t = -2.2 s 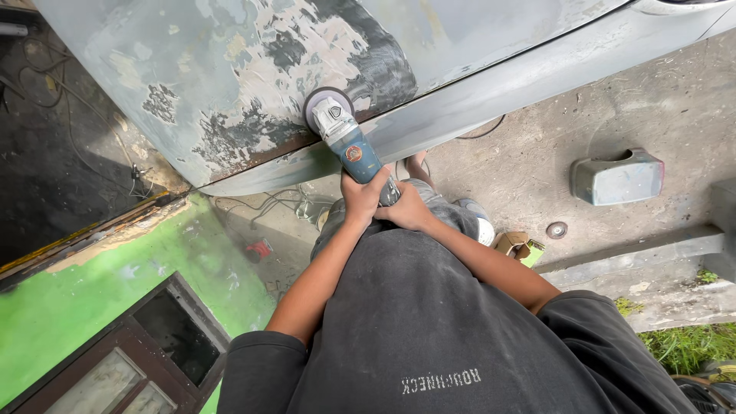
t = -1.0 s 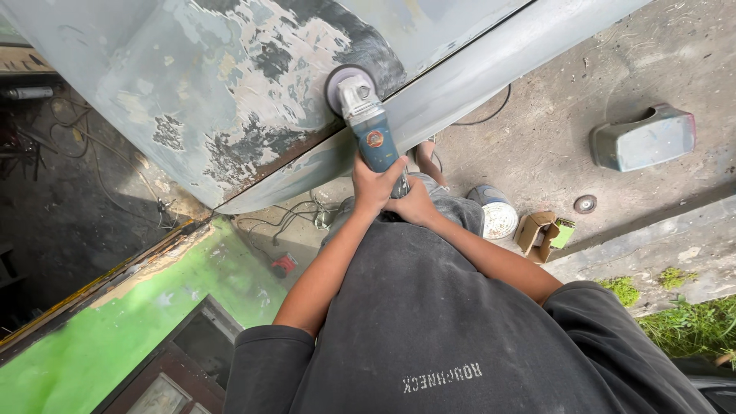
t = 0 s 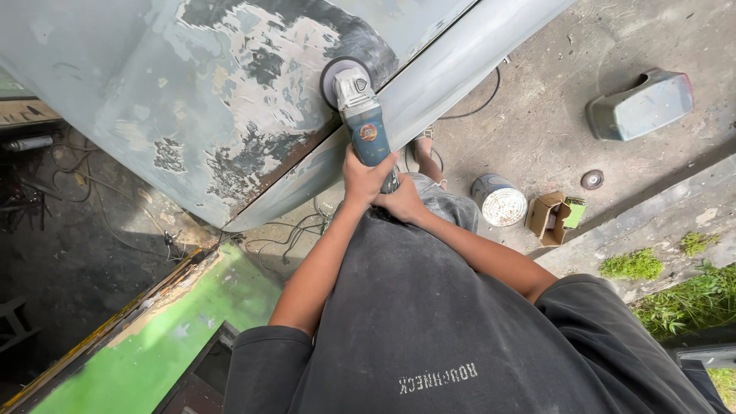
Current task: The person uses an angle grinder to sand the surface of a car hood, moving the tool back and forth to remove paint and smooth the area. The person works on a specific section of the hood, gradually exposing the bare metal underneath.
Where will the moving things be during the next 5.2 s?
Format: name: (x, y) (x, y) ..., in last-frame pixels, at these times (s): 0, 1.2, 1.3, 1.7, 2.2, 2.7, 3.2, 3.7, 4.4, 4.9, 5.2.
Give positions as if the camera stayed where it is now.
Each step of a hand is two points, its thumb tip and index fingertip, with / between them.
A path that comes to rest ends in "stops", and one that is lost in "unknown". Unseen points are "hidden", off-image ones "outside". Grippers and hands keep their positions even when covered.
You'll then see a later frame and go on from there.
blue and silver angle grinder: (365, 122) (335, 139) (338, 137) (348, 132) (334, 140) (348, 137) (334, 141) (344, 141) (331, 143) stops
left hand: (397, 154)/(369, 147) (372, 171)/(347, 163) (373, 168)/(349, 161) (380, 166)/(355, 158) (371, 171)/(347, 163) (376, 173)/(352, 160) (369, 175)/(343, 162) (374, 178)/(346, 161) (361, 176)/(339, 164) (365, 172)/(341, 164) (372, 171)/(346, 163)
right hand: (363, 195)/(374, 187) (345, 209)/(356, 204) (348, 205)/(358, 199) (349, 204)/(360, 198) (344, 208)/(354, 200) (340, 202)/(350, 198) (335, 209)/(346, 201) (334, 205)/(345, 200) (329, 210)/(339, 204) (333, 207)/(343, 197) (342, 207)/(351, 200)

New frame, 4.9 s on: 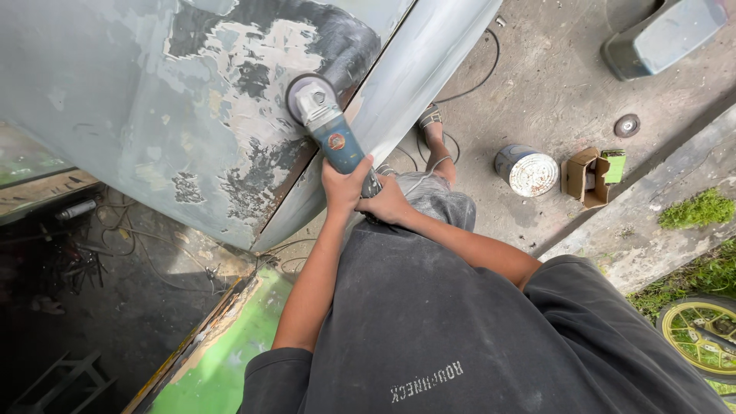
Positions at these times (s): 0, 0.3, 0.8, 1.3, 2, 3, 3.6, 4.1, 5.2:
blue and silver angle grinder: (331, 132) (335, 133) (330, 140) (333, 138) (334, 141) (312, 155) (325, 147) (317, 149) (351, 147)
left hand: (371, 158)/(346, 157) (378, 155)/(351, 155) (374, 160)/(347, 157) (376, 158)/(349, 159) (381, 159)/(355, 162) (357, 170)/(337, 171) (363, 167)/(341, 168) (356, 164)/(334, 165) (395, 158)/(377, 160)
right hand: (347, 202)/(356, 190) (356, 200)/(365, 192) (354, 204)/(362, 195) (354, 204)/(363, 196) (362, 209)/(368, 200) (346, 216)/(352, 203) (348, 213)/(356, 203) (348, 215)/(355, 201) (387, 211)/(392, 198)

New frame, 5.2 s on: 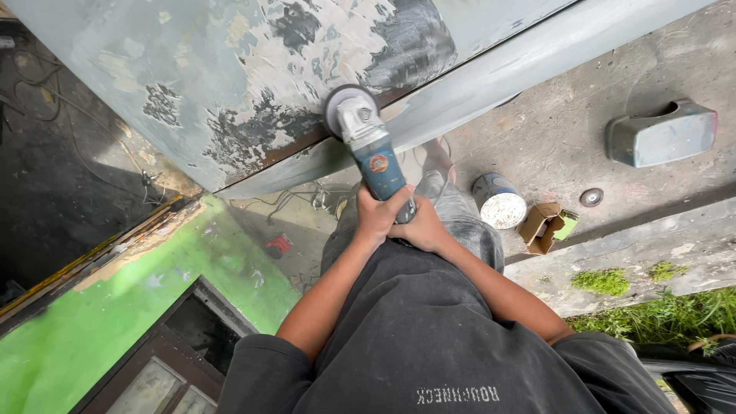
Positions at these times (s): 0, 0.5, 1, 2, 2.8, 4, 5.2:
blue and silver angle grinder: (373, 152) (373, 148) (385, 144) (382, 138) (396, 131) (397, 131) (360, 129)
left hand: (415, 187)/(394, 178) (416, 185)/(391, 176) (423, 184)/(398, 171) (414, 185)/(394, 171) (422, 182)/(403, 167) (426, 183)/(406, 171) (397, 160)/(379, 159)
right hand: (382, 228)/(391, 216) (382, 226)/(388, 214) (385, 223)/(393, 213) (377, 220)/(383, 209) (376, 213)/(387, 201) (373, 211)/(384, 199) (384, 210)/(394, 192)

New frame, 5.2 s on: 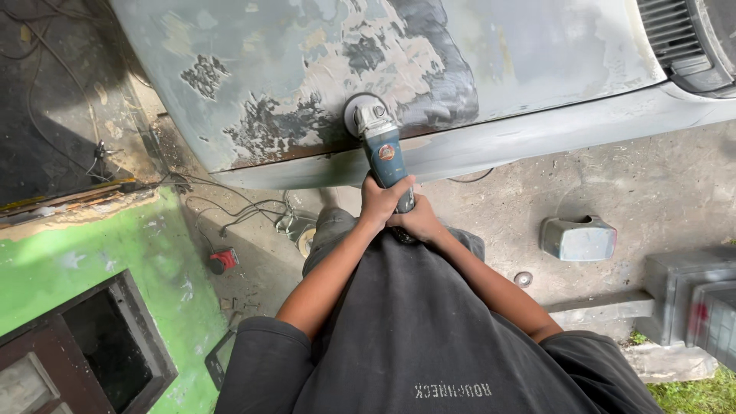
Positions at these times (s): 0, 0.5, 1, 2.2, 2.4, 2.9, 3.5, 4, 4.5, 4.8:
blue and silver angle grinder: (384, 146) (363, 141) (366, 128) (403, 98) (401, 96) (420, 90) (415, 82) (407, 98) (422, 101) (419, 102)
left hand: (416, 175)/(393, 175) (376, 178)/(360, 168) (384, 166)/(369, 159) (446, 128)/(415, 130) (445, 125)/(414, 131) (456, 125)/(432, 126) (451, 116)/(425, 118) (446, 133)/(419, 131) (453, 140)/(427, 138) (453, 142)/(427, 138)
right hand: (382, 222)/(391, 211) (342, 212)/(359, 206) (350, 201)/(368, 193) (411, 180)/(420, 172) (413, 177)/(419, 170) (419, 173)/(428, 165) (410, 165)/(418, 157) (411, 175)/(418, 170) stops

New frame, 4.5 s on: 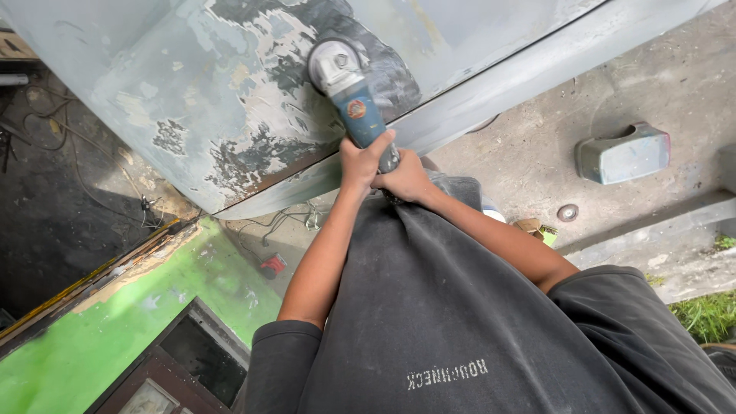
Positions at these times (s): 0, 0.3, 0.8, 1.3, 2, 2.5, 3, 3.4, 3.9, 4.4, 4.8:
blue and silver angle grinder: (354, 102) (353, 105) (361, 108) (352, 105) (346, 104) (358, 111) (343, 113) (352, 111) (366, 112) (358, 109) (364, 110)
left hand: (395, 134)/(375, 135) (396, 135)/(375, 136) (394, 142)/(375, 140) (386, 142)/(368, 137) (378, 143)/(363, 138) (384, 153)/(365, 144) (373, 150)/(360, 139) (379, 150)/(365, 142) (394, 150)/(375, 140) (393, 142)/(372, 137) (391, 145)/(372, 139)
right hand: (371, 182)/(381, 174) (368, 183)/(378, 175) (365, 186)/(378, 179) (359, 184)/(370, 175) (349, 185)/(361, 175) (345, 187)/(360, 179) (339, 185)/(352, 177) (353, 187)/(365, 179) (365, 189)/(378, 179) stops

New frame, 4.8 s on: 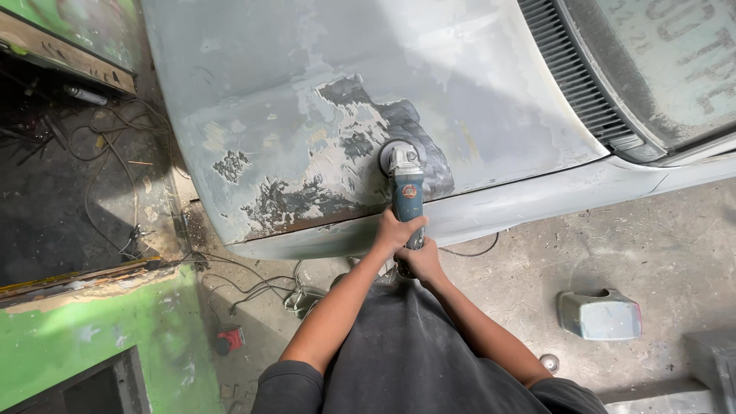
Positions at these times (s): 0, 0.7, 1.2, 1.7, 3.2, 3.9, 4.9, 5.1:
blue and silver angle grinder: (408, 187) (402, 197) (386, 201) (396, 193) (399, 193) (382, 199) (400, 204) (391, 206)
left hand: (425, 217)/(406, 213) (417, 228)/(402, 223) (406, 229)/(390, 224) (418, 218)/(402, 216) (422, 219)/(403, 217) (407, 225)/(390, 225) (420, 234)/(404, 231) (416, 234)/(401, 233)
right hand: (389, 252)/(402, 250) (381, 261)/(393, 258) (373, 258)/(383, 256) (389, 254)/(398, 250) (383, 254)/(397, 250) (379, 264)/(390, 256) (387, 267)/(396, 261) (386, 270)/(396, 262)

